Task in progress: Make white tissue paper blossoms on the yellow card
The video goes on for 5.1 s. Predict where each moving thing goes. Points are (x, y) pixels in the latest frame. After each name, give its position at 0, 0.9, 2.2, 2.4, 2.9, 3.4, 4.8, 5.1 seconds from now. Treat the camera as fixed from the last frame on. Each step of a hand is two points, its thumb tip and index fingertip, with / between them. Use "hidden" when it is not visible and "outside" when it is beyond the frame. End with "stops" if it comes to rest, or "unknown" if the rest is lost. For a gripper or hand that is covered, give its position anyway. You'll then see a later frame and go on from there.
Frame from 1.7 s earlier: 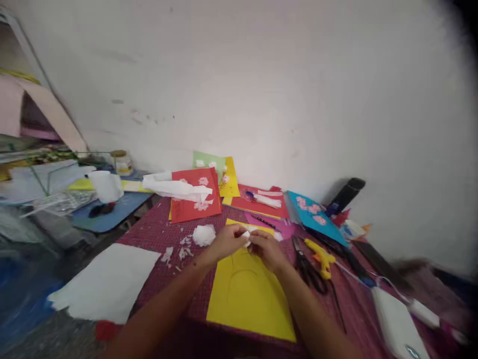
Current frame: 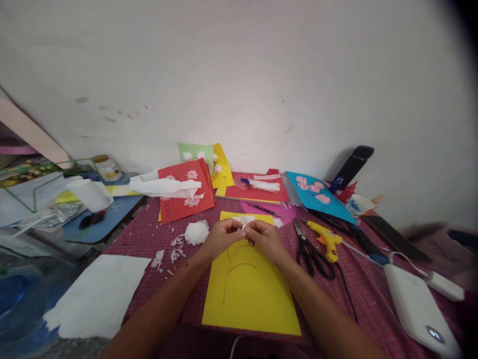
small layered white tissue piece: (243, 227) (244, 229) (245, 231) (243, 229) (242, 227) (243, 227) (198, 242) (206, 245)
left hand: (246, 233)/(246, 229) (243, 230)/(246, 229) (243, 229)/(244, 228) (245, 234)/(243, 228) (240, 228)/(240, 226) (239, 228)/(239, 227) (195, 241)/(201, 242) (204, 247)/(210, 251)
right hand: (245, 229)/(248, 236) (245, 231)/(249, 236) (246, 231)/(248, 236) (244, 231)/(247, 236) (248, 230)/(248, 232) (249, 225)/(248, 234) (215, 232)/(212, 232) (212, 247)/(213, 250)

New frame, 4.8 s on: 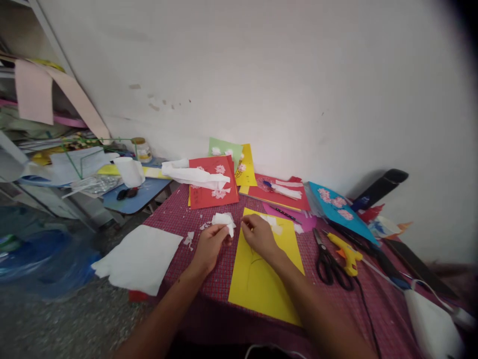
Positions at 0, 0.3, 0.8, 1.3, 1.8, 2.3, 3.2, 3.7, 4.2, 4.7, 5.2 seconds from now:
small layered white tissue piece: (231, 230) (237, 234) stops
left hand: (229, 228)/(233, 231) (237, 235)/(241, 240) (239, 238)/(244, 239) (239, 239)/(244, 238) (238, 240)/(242, 241) (238, 240)/(241, 240) (236, 239)/(240, 238) (237, 238)/(240, 243) (238, 237)/(240, 240) stops
right hand: (245, 225)/(241, 224) (243, 237)/(244, 240) (245, 239)/(245, 242) (245, 237)/(247, 244) (245, 238)/(247, 243) (243, 237)/(246, 244) (239, 242)/(243, 243) (243, 239)/(245, 243) (241, 238)/(245, 242) (243, 237)/(245, 243) (243, 234)/(245, 243)

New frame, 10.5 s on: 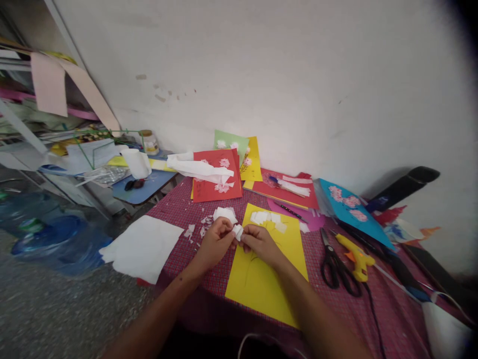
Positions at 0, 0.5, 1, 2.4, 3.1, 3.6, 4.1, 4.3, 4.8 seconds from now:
small layered white tissue piece: (238, 231) (239, 229) (239, 229) (238, 229) (238, 229) (238, 230) (233, 229) (228, 226) (214, 220)
thin white tissue petal: hidden hidden hidden hidden hidden hidden (239, 233) (240, 229) (229, 221)
left hand: (235, 233)/(233, 230) (238, 238)/(240, 236) (239, 235)/(240, 238) (236, 233)/(240, 238) (236, 234)/(239, 240) (238, 235)/(238, 238) (230, 228)/(229, 231) (224, 223)/(222, 225) (211, 216)/(208, 218)
right hand: (242, 237)/(244, 242) (241, 240)/(243, 244) (238, 239)/(245, 244) (240, 237)/(242, 239) (241, 234)/(245, 242) (242, 235)/(245, 242) (246, 234)/(248, 240) (247, 233)/(249, 239) (237, 220)/(237, 226)

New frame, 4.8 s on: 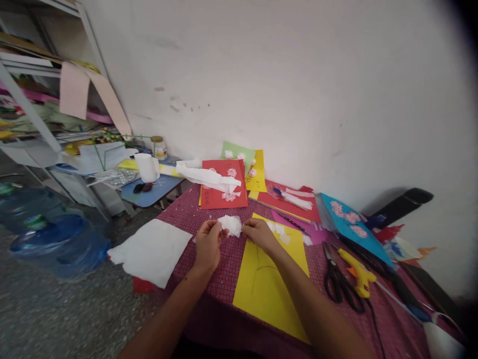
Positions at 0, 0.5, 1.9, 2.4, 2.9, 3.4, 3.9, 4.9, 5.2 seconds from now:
small layered white tissue piece: (225, 227) (234, 231) (245, 239) (250, 239) (250, 240) (250, 243) stops
left hand: (222, 224)/(219, 225) (232, 230)/(231, 232) (242, 237)/(242, 240) (245, 238)/(243, 241) (245, 241)/(245, 239) (247, 240)/(249, 243) (250, 245)/(250, 245) (248, 247)/(246, 248) (248, 247)/(246, 248)
right hand: (245, 229)/(245, 234) (254, 231)/(252, 237) (253, 235)/(252, 232) (257, 237)/(258, 242) (256, 239)/(256, 236) (255, 241)/(255, 238) (255, 243)/(255, 239) (252, 243)/(255, 251) (252, 244)/(252, 247)

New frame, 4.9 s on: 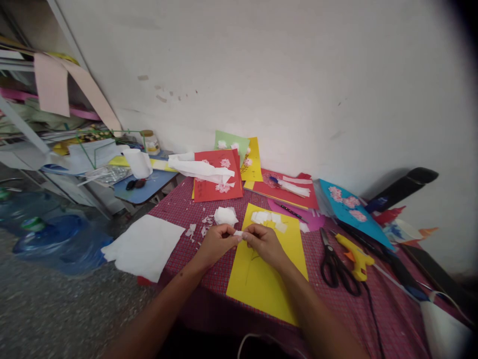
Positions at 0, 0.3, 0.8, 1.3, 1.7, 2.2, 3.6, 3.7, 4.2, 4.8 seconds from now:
small layered white tissue piece: (239, 234) (239, 235) (238, 234) (241, 233) (240, 235) (242, 240) (238, 233) (240, 233) (248, 228) (250, 231)
thin white tissue petal: hidden hidden hidden hidden (251, 229) (230, 213) hidden hidden hidden hidden
left hand: (240, 238)/(238, 239) (240, 237)/(238, 239) (240, 236)/(236, 238) (240, 232)/(237, 239) (240, 234)/(238, 241) (240, 239)/(238, 244) (238, 238)/(241, 231) (242, 238)/(242, 230) (251, 233)/(252, 226) (250, 235)/(252, 225)
right hand: (244, 234)/(247, 241) (244, 234)/(244, 238) (247, 232)/(246, 231) (248, 230)/(249, 232) (257, 225)/(257, 226) (236, 209)/(235, 208) (248, 229)/(246, 233) (250, 229)/(247, 228) (252, 231)/(252, 231) (256, 231)/(258, 235)

